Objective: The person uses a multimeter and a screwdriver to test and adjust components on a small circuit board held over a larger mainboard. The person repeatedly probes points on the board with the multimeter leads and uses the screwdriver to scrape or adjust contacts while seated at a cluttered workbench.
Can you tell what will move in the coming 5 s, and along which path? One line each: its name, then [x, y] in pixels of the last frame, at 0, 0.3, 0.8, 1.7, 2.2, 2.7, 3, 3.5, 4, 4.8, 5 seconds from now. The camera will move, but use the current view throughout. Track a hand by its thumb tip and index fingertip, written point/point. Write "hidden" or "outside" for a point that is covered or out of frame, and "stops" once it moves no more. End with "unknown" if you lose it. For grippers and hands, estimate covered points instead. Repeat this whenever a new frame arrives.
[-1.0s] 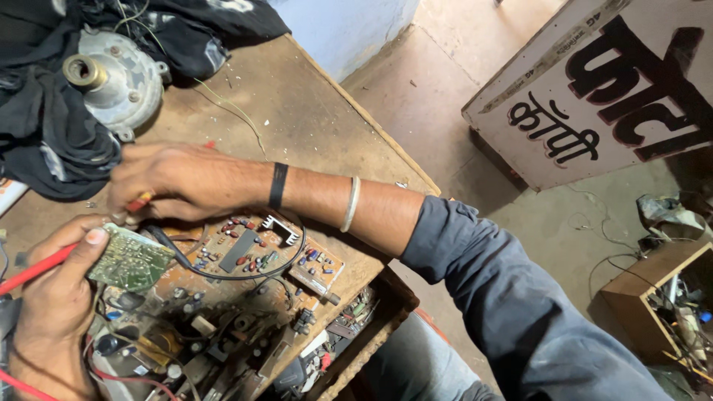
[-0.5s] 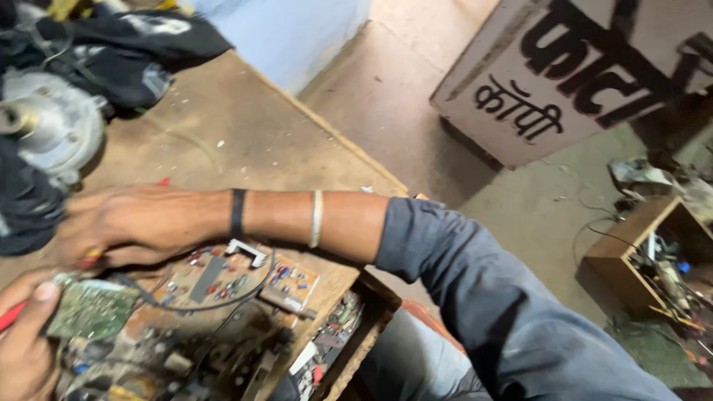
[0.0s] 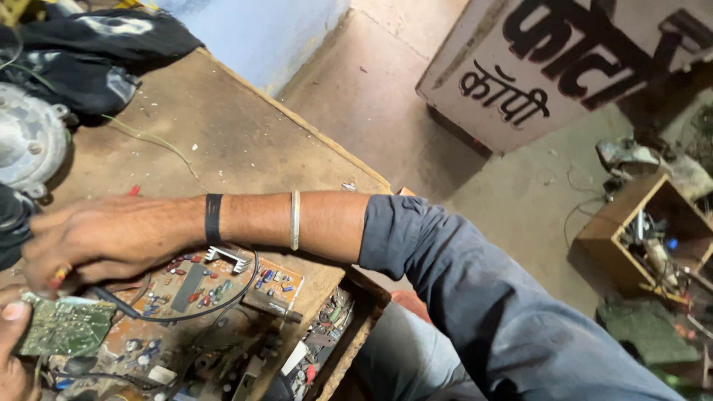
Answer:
small green circuit board: [67, 327] [64, 336] [68, 327] [60, 333] [58, 338] [54, 333] [55, 333] [52, 335] [55, 331] stops
red and yellow screwdriver: [58, 276] [48, 282] [54, 280] [68, 285] [72, 264] [64, 264] [67, 265] [62, 266] [68, 264] [55, 262] [49, 261]
right hand: [67, 298]/[52, 284] [62, 305]/[49, 286] [67, 298]/[43, 289] [67, 293]/[35, 308] [63, 283]/[51, 290] [70, 282]/[51, 297] [62, 285]/[47, 299] [63, 287]/[47, 294] [68, 280]/[48, 293] [52, 286]/[38, 294] [48, 283]/[36, 293]

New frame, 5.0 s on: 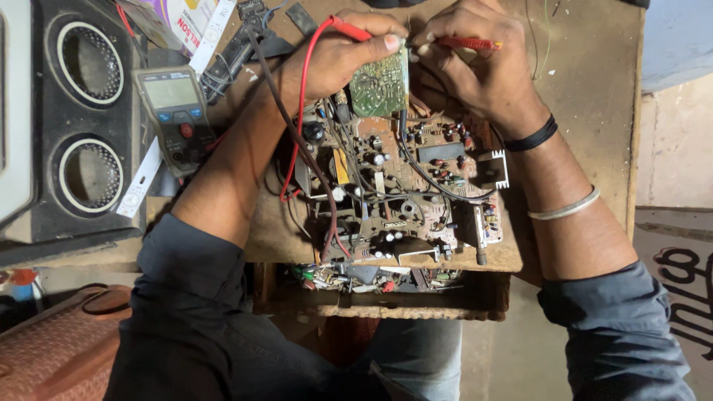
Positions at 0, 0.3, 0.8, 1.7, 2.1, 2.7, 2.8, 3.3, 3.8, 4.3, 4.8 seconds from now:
red multimeter probe: [353, 30] [352, 31] [353, 33] [351, 29] [353, 27] [366, 34] [366, 36] [368, 37] [364, 36] stops
red and yellow screwdriver: [463, 42] [461, 49] [456, 54] [455, 48] [464, 43] [461, 53] stops
left hand: [396, 46]/[405, 46] [395, 45]/[406, 44] [395, 45]/[404, 44] [396, 38]/[383, 54] [396, 38]/[397, 47] [399, 65]/[406, 52] [402, 65]/[406, 55] [401, 65]/[404, 60] [399, 64]/[406, 55] stops

